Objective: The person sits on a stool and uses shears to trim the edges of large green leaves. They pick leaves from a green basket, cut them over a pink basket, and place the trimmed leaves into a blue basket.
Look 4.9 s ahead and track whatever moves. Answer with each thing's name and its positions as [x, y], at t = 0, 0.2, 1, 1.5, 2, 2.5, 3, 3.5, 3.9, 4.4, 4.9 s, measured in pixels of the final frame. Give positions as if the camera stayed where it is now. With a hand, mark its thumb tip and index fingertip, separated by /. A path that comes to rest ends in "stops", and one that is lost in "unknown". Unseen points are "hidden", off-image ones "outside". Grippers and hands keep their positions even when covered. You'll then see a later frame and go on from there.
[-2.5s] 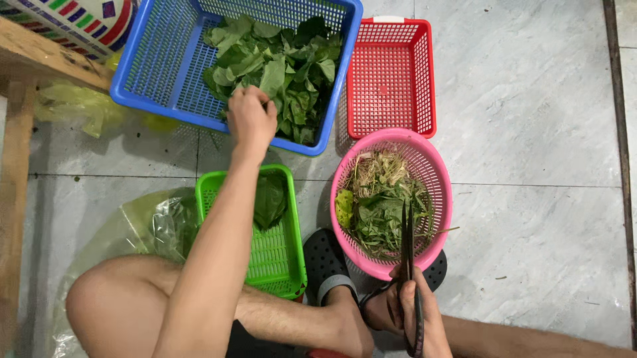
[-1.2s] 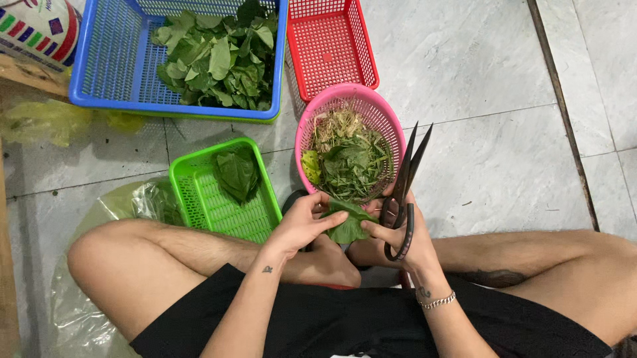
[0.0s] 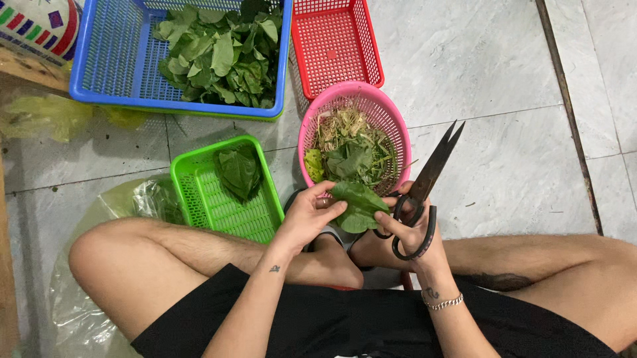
large black shears: [416, 195] [420, 193] [418, 195] [416, 195] [416, 194] [429, 189] [425, 191] [417, 194] [415, 193] [371, 216] [370, 214]
large green leaf: [357, 206] [356, 208] [359, 212] [362, 216] [361, 219] [370, 225] [374, 227] [371, 201] [369, 201] [343, 172] [343, 171]
left hand: [348, 204]/[347, 189] [343, 204]/[349, 194] [335, 208]/[353, 205] [353, 191]/[356, 198] [356, 212]/[357, 203] [363, 233]/[369, 210] [368, 243]/[381, 220] [371, 218]/[375, 196] [367, 222]/[372, 203] [353, 189]/[344, 168] [351, 187]/[343, 166]
right hand: [377, 214]/[396, 192] [380, 213]/[399, 190] [376, 212]/[397, 193] [375, 215]/[395, 193] [378, 214]/[397, 194] [390, 203]/[410, 189] [388, 201]/[404, 190] [378, 210]/[396, 193] [376, 210]/[395, 193] [373, 217]/[352, 223] [380, 219]/[361, 219]

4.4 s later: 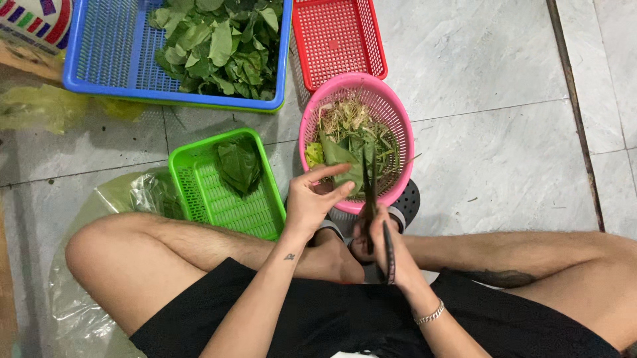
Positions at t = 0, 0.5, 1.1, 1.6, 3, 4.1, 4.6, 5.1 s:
large black shears: [372, 212] [371, 210] [411, 200] [424, 198] [421, 191] [376, 216] [376, 216] [380, 210]
large green leaf: [344, 167] [344, 166] [365, 219] [371, 212] [374, 204] [354, 178] [352, 176] [340, 168]
left hand: [355, 184]/[345, 162] [352, 182]/[344, 161] [360, 212]/[371, 221] [372, 204]/[365, 193] [366, 221]/[375, 188] [350, 195]/[351, 157] [349, 193]/[349, 157] [344, 185]/[343, 157]
right hand: [375, 213]/[353, 219] [382, 215]/[362, 214] [376, 209]/[389, 191] [381, 205]/[404, 192] [409, 191]/[400, 190] [374, 220]/[364, 214] [368, 218]/[364, 222] [378, 217]/[368, 224]

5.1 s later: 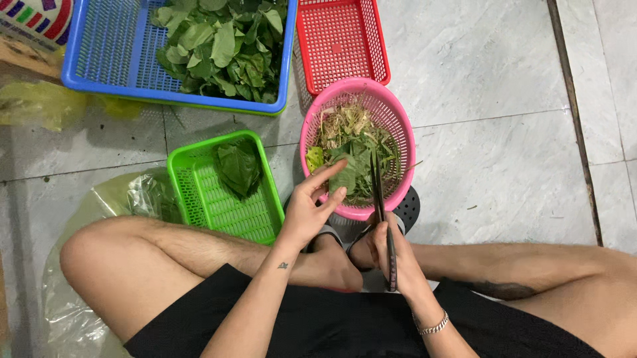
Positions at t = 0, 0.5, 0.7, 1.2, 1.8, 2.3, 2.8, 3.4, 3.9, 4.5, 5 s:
large black shears: [381, 216] [375, 216] [377, 222] [362, 208] [368, 212] [373, 213] [367, 192] [421, 204] [422, 203] [424, 201] [430, 198]
large green leaf: [342, 173] [295, 166] [280, 170] [246, 167] [245, 163] [238, 166] stops
large green leaf: [223, 44] [223, 44] [223, 44] [223, 44] [223, 44] [223, 44] [233, 42] [372, 215] stops
left hand: [346, 190]/[345, 162] [296, 166]/[288, 152] [272, 165]/[274, 162] [241, 163]/[226, 167] [248, 156]/[242, 157] [219, 57]/[214, 61] [229, 60]/[223, 51] [355, 207]/[356, 199] [365, 213]/[357, 195] [357, 210]/[359, 197] [358, 206]/[357, 201]
right hand: [379, 223]/[368, 229] [375, 216]/[364, 229] [378, 220]/[364, 223] [369, 210]/[348, 217] [378, 217]/[355, 220] [381, 220]/[363, 223] [370, 201]/[358, 199] [380, 211]/[398, 204] [385, 211]/[406, 200] [383, 209]/[406, 196] [388, 206]/[413, 193]

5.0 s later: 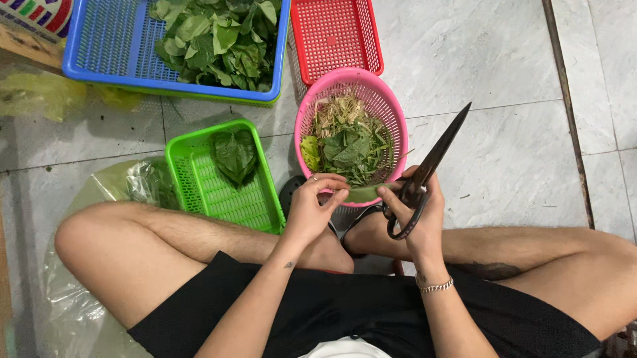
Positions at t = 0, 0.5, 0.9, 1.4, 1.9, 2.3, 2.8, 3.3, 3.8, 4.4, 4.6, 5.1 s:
large black shears: [418, 179] [409, 179] [417, 178] [417, 177] [412, 177] [386, 187] [356, 201] [355, 202] [353, 202] [356, 198] [362, 199] [371, 199]
large green leaf: [363, 193] [364, 199] [366, 206] [372, 209] [372, 217] [342, 170] [330, 157] [326, 156] [323, 156] stops
left hand: [349, 189]/[349, 184] [354, 195]/[352, 188] [359, 206]/[358, 196] [362, 215]/[358, 204] [369, 229]/[375, 219] [355, 188]/[352, 171] [339, 176]/[331, 156] [337, 172]/[328, 152] [337, 170]/[327, 151] [334, 170]/[325, 152] [339, 177]/[319, 161] [321, 168]/[313, 153]
right hand: [378, 187]/[402, 175] [371, 192]/[391, 177] [376, 189]/[398, 175] [377, 189]/[400, 175] [373, 194]/[393, 176] [390, 190]/[368, 193] [352, 212]/[347, 216] [349, 212]/[346, 215] [350, 207]/[346, 213] [350, 208]/[350, 211] [361, 202]/[352, 207] [375, 198]/[358, 207]

